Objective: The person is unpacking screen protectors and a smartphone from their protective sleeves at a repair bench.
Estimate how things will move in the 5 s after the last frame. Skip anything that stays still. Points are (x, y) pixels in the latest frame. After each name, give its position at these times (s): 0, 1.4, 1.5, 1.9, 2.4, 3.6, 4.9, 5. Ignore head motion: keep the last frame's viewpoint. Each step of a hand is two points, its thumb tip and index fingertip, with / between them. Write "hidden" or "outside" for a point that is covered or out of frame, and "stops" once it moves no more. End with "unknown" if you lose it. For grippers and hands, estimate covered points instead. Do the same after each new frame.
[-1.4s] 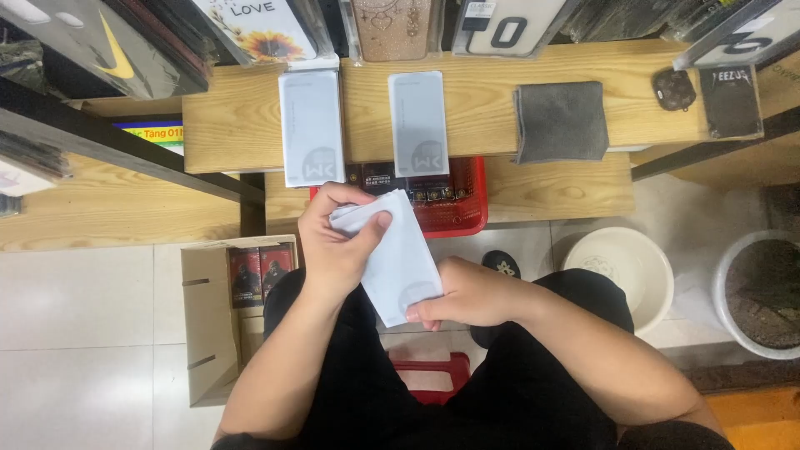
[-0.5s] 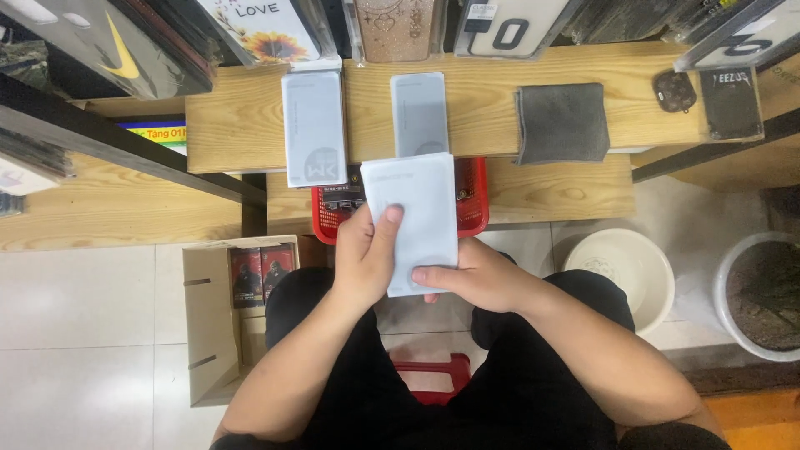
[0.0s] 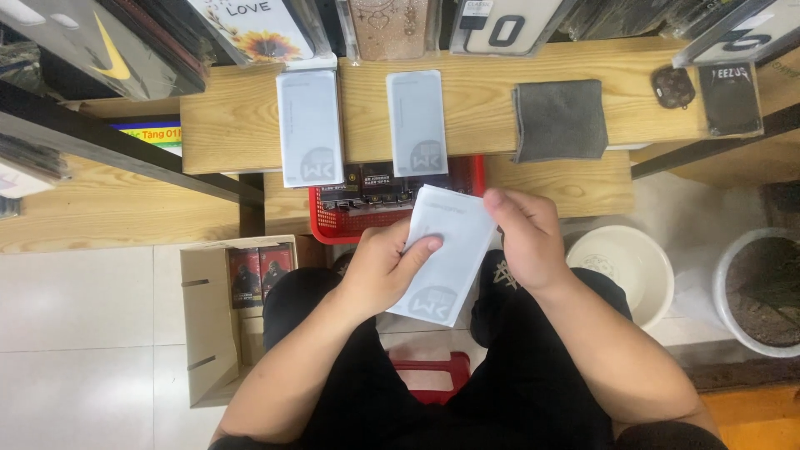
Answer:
white screen protector sleeve: (442, 256) (473, 209) (458, 219) (366, 154) (312, 131) (313, 116) (309, 127) (309, 127)
left hand: (439, 239)/(431, 250) (429, 229)/(433, 227) (433, 235)/(438, 238) (345, 172)/(354, 167) (285, 144)/(296, 127) (343, 157)/(297, 123) (423, 155)/(403, 137) (416, 150)/(400, 135)
right hand: (493, 196)/(477, 222) (502, 177)/(482, 183) (484, 189)/(466, 200) (419, 257)/(413, 260) (417, 282)/(407, 265) (421, 301)/(410, 271) (441, 149)/(445, 153) (443, 149)/(444, 152)

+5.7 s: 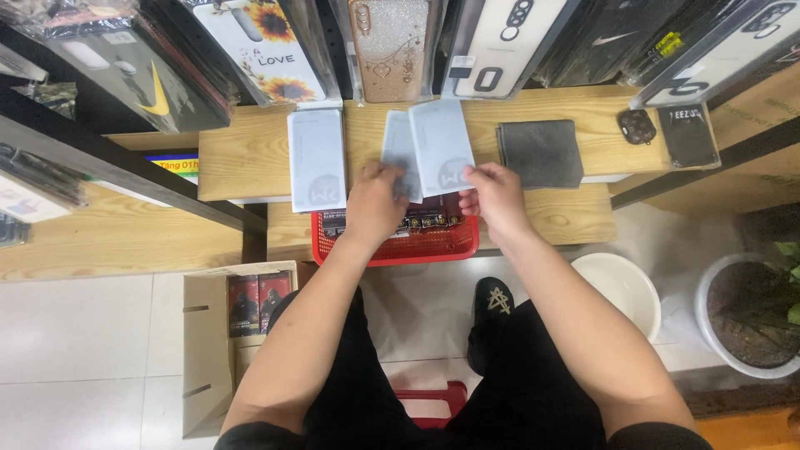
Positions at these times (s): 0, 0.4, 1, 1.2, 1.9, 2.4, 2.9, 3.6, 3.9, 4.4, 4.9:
white screen protector sleeve: (442, 148) (462, 146) (430, 161) (387, 194) (410, 233) (391, 226) (443, 274) (448, 285) (450, 283) (448, 278) (454, 289)
black screen protector with wing logo: hidden hidden hidden hidden (404, 176) (387, 164) (470, 220) (468, 221) (473, 218) (475, 217) (489, 212)
left hand: (402, 198)/(403, 175) (418, 194)/(420, 168) (397, 151)/(409, 138) (334, 149)/(387, 116) (374, 189)/(453, 202) (358, 198)/(436, 216) (444, 245)/(486, 270) (432, 240)/(500, 283) (434, 245)/(499, 291) (438, 248)/(490, 288) (448, 259)/(496, 300)
right hand: (467, 168)/(466, 176) (485, 169)/(484, 177) (466, 198)/(463, 205) (426, 231)/(426, 239) (392, 274)/(406, 292) (435, 245)/(426, 246) (483, 195)/(476, 202) (503, 226)/(444, 190) (511, 222)/(456, 187) (482, 209)/(475, 214) (519, 181)/(486, 161)

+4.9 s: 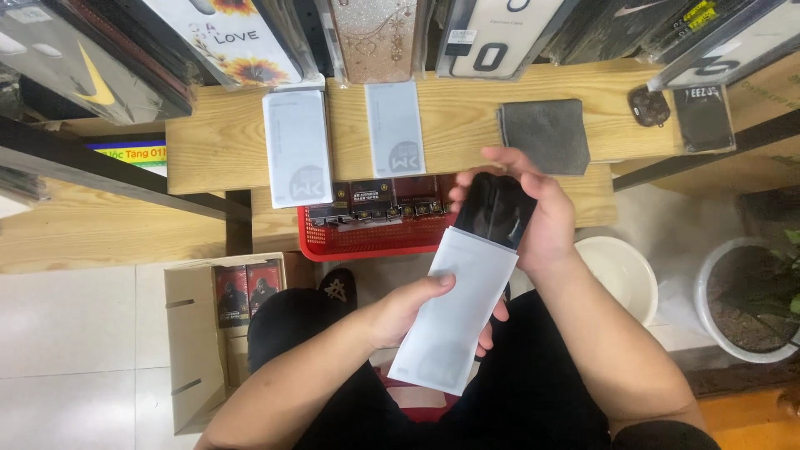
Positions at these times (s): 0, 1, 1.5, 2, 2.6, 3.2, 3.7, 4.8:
white screen protector sleeve: (454, 311) (444, 341) (396, 278) (377, 261) (326, 201) (359, 247) (372, 259) (374, 272)
black screen protector with wing logo: (491, 215) (470, 253) (432, 278) (415, 271) (373, 242) (396, 261) (407, 265) (408, 270)
left hand: (446, 270)/(498, 311) (426, 236)/(503, 287) (392, 214)/(471, 254) (382, 206)/(442, 209) (321, 186)/(386, 180) (356, 201)/(426, 192) (372, 199)/(436, 203) (383, 214)/(434, 206)
right hand: (526, 180)/(489, 156) (540, 155)/(468, 169) (489, 211)/(446, 168) (444, 250)/(423, 182) (404, 342)/(362, 287) (419, 293)/(385, 238) (436, 254)/(425, 181) (441, 259)/(415, 201)

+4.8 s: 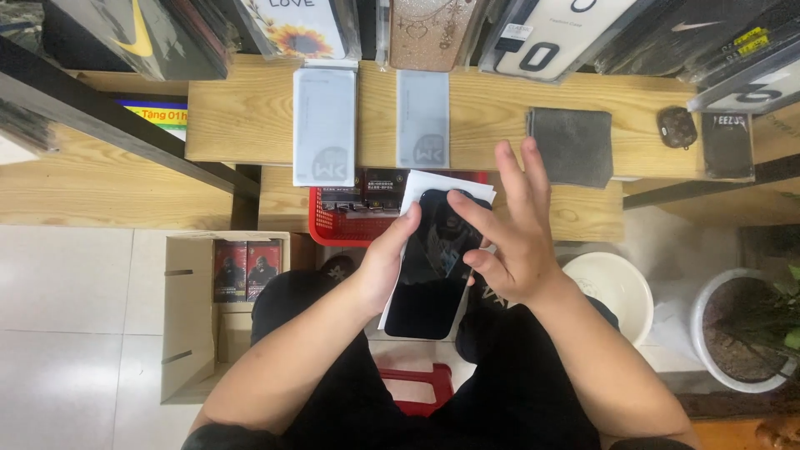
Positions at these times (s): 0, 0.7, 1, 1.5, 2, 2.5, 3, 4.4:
white screen protector sleeve: (399, 262) (362, 229) (381, 245) (399, 253) (375, 238) (379, 238) (426, 197) (418, 186)
black screen protector with wing logo: (434, 264) (402, 228) (416, 247) (432, 261) (412, 238) (415, 242) (434, 267) (432, 261)
left hand: (416, 205)/(465, 203) (357, 168)/(434, 180) (389, 184)/(446, 184) (405, 197)/(456, 194) (373, 175)/(444, 188) (377, 176)/(447, 184) (427, 206)/(464, 194) (412, 200)/(462, 202)
right hand: (472, 257)/(451, 195) (399, 366)/(362, 316) (426, 318)/(393, 257) (462, 261)/(446, 198) (428, 304)/(411, 235) (411, 320)/(381, 267) (454, 273)/(436, 209) (465, 259)/(446, 195)

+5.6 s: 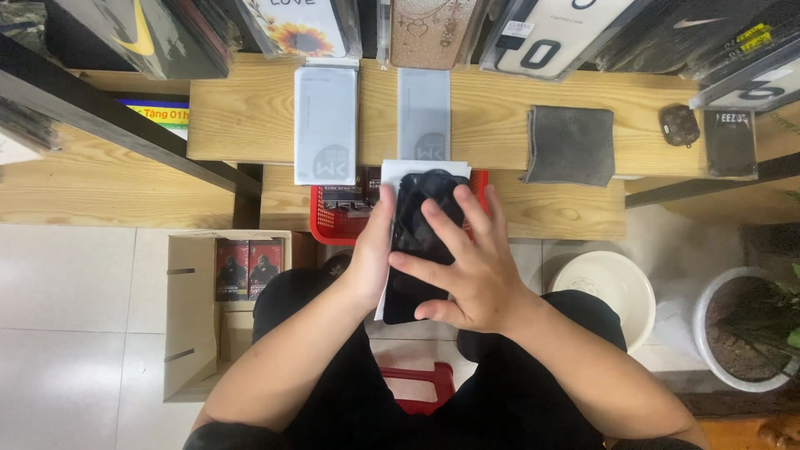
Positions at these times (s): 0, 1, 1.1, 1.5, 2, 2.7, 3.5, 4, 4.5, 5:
white screen protector sleeve: (390, 238) (428, 200) (420, 196) (398, 251) (390, 248) (385, 248) (373, 235) (365, 233) (345, 226) (336, 221)
black screen protector with wing logo: (422, 247) (441, 269) (439, 265) (435, 258) (431, 251) (426, 250) (411, 237) (404, 232) (383, 217) (375, 212)
left hand: (385, 180)/(455, 185) (452, 199)/(473, 184) (439, 201)/(473, 187) (411, 203)/(467, 194) (389, 190)/(451, 188) (380, 176)/(440, 173) (356, 170)/(409, 158) (350, 169)/(433, 168) (322, 164)/(401, 159) (310, 161)/(385, 149)
right hand: (420, 318)/(391, 259) (457, 264)/(454, 188) (461, 260)/(461, 184) (468, 248)/(474, 172) (464, 249)/(471, 171) (460, 252)/(464, 174) (450, 261)/(442, 190) (451, 269)/(437, 198) (452, 296)/(427, 228) (461, 316)/(432, 251)

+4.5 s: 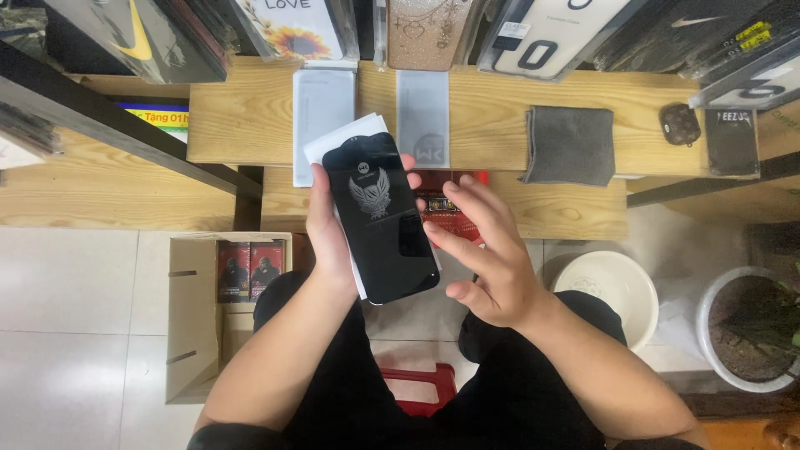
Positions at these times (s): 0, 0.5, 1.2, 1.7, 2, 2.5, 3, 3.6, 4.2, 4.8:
left hand: (319, 166)/(398, 160) (307, 163)/(382, 151) (299, 153)/(386, 143) (304, 156)/(383, 143) (308, 159)/(383, 148) (311, 161)/(390, 149) (313, 165)/(392, 152) (315, 165)/(391, 153) (314, 157)/(388, 150) (305, 155)/(383, 146)
right hand: (449, 297)/(424, 229) (457, 318)/(429, 252) (457, 324)/(433, 264) (454, 327)/(434, 272) (442, 340)/(420, 287) (427, 353)/(397, 300) (418, 358)/(386, 307) (414, 355)/(387, 307) (426, 341)/(403, 296) (444, 311)/(431, 270)

